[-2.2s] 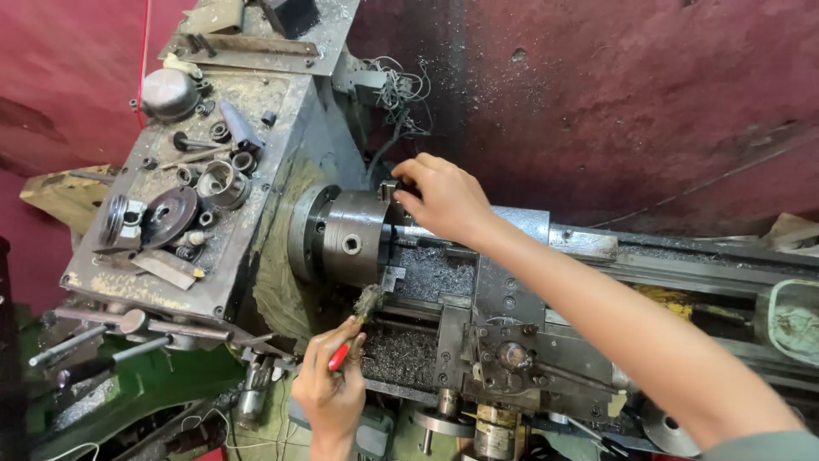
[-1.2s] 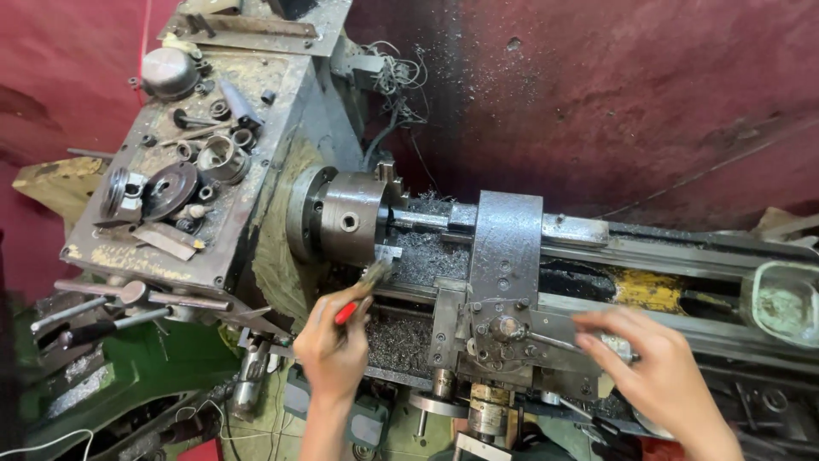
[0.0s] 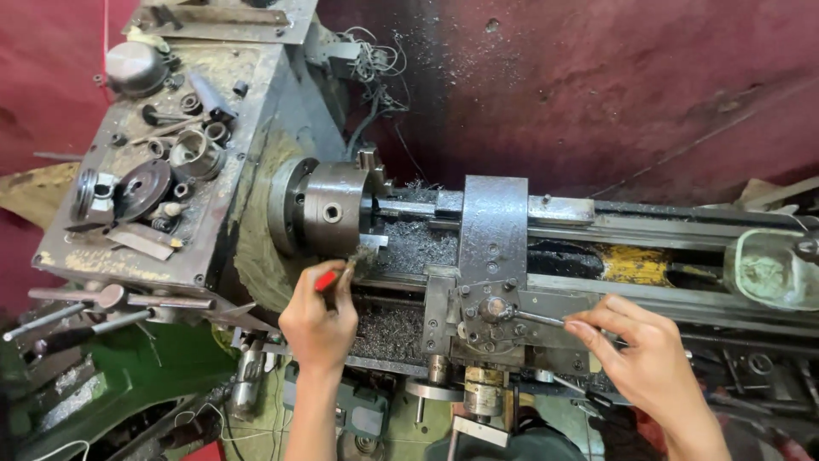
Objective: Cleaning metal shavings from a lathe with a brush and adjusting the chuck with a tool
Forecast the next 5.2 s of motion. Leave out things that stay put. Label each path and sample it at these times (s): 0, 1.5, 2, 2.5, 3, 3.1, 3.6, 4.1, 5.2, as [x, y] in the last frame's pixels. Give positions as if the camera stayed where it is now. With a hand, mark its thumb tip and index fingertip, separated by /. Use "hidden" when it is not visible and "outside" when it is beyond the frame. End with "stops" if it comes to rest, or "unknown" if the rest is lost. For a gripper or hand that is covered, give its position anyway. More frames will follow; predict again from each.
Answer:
red-handled brush: [344, 269] [332, 278] [324, 291] [326, 278] [345, 267] [359, 278] [356, 276] [362, 271] [372, 219]
left hand: [344, 272]/[339, 269] [329, 283]/[327, 276] [319, 293]/[317, 288] [320, 285]/[320, 279] [342, 275]/[348, 264] [355, 291]/[368, 278] [340, 288]/[361, 276] [359, 280]/[359, 270] [380, 226]/[375, 218]

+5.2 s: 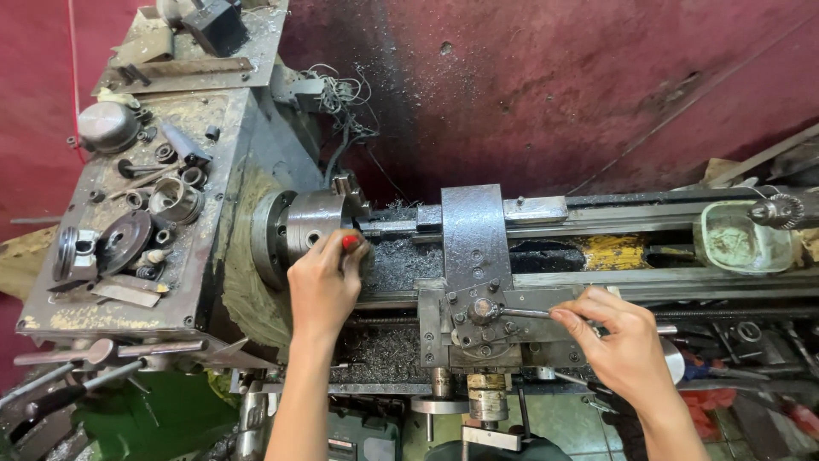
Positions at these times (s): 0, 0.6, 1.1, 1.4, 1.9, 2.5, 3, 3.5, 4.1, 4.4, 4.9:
red-handled brush: [354, 242] [353, 265] [349, 266] [355, 262] [365, 255] [361, 248] [342, 291] [362, 248] [342, 299] [354, 270] [348, 291]
left hand: [363, 248]/[357, 241] [356, 266]/[352, 260] [353, 270]/[349, 263] [359, 266]/[356, 257] [360, 266]/[367, 247] [359, 253]/[364, 244] [338, 300]/[343, 290] [361, 253]/[362, 247] [342, 305]/[342, 298] [357, 273]/[355, 265] [349, 299]/[346, 290]

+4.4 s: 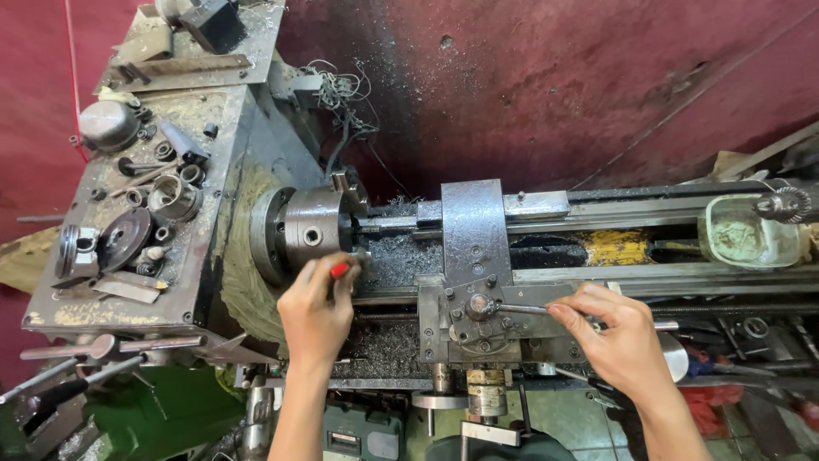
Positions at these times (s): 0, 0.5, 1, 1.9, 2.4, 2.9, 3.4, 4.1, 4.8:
red-handled brush: [349, 265] [344, 287] [352, 239] [362, 234] [328, 307] [334, 290] [302, 200] [307, 185] [369, 240]
left hand: [353, 268]/[350, 260] [345, 294]/[342, 285] [349, 242]/[350, 236] [363, 236]/[359, 232] [318, 317]/[321, 309] [333, 292]/[333, 286] [299, 194]/[292, 193] [310, 175]/[302, 176] [382, 239]/[357, 228]
right hand: [552, 311]/[549, 312] [554, 313]/[551, 313] [552, 311]/[551, 313] [553, 309]/[551, 314] [554, 313]/[551, 313] [554, 311]/[551, 313] [553, 310]/[549, 312] [552, 309]/[548, 309] [376, 248]/[360, 227]

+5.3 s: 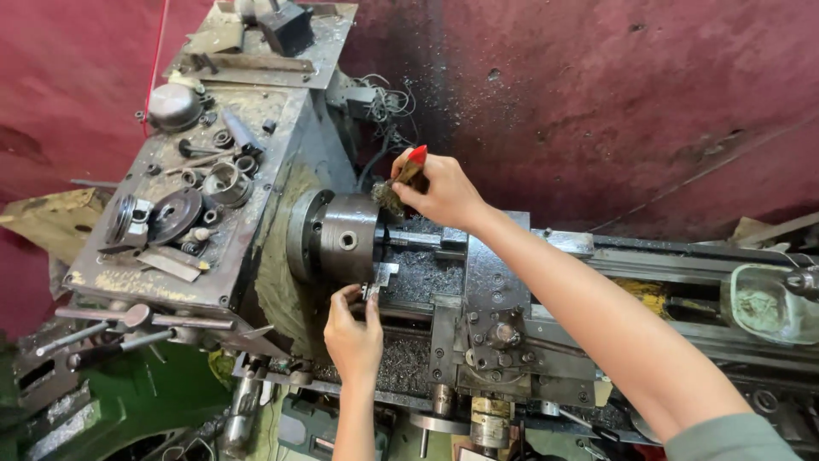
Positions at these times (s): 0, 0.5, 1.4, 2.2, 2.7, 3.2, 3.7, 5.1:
red-handled brush: [402, 177] [392, 179] [388, 175] [415, 207] [415, 211] [410, 201] [422, 213] [407, 236]
right hand: [396, 186]/[396, 180] [386, 187]/[385, 182] [387, 182]/[387, 177] [410, 214]/[411, 212] [427, 218]/[421, 209] [410, 209]/[406, 211] [417, 220]/[413, 218] [413, 248]/[412, 251]

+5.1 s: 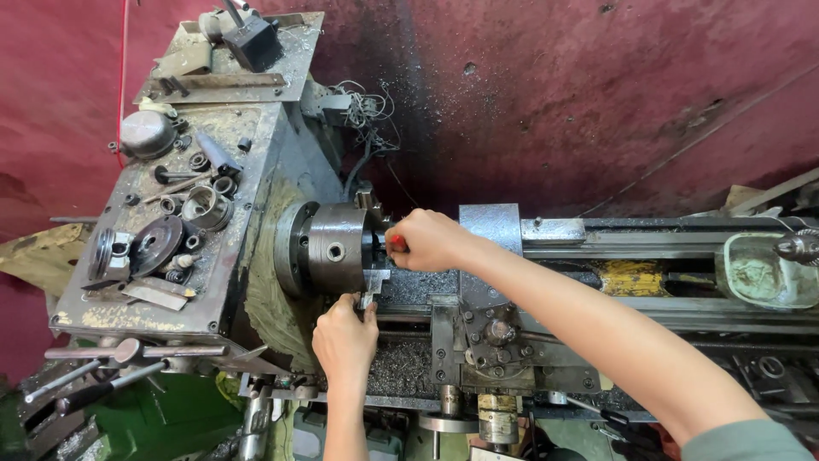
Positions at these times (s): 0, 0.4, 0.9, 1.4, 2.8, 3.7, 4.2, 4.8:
red-handled brush: [393, 242] [392, 193] [395, 238] [398, 233] [395, 255] [407, 246] [404, 248] [396, 266]
right hand: [400, 254]/[400, 257] [383, 197]/[379, 195] [394, 246]/[387, 243] [405, 243]/[396, 245] [400, 264]/[383, 256] [420, 253]/[404, 248] [413, 257]/[397, 254] [404, 274]/[396, 272]

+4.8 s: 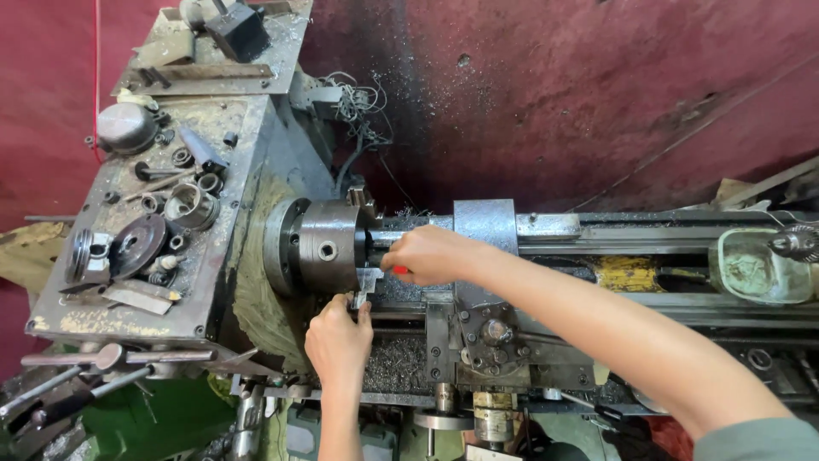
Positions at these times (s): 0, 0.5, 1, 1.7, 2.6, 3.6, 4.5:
red-handled brush: [390, 265] [397, 250] [395, 248] [371, 176] [314, 241] [344, 170] [392, 230]
right hand: [398, 274]/[390, 272] [402, 257]/[390, 254] [398, 257]/[386, 254] [369, 185]/[366, 173] [302, 258]/[313, 247] [339, 176]/[343, 169] [393, 235]/[401, 233]

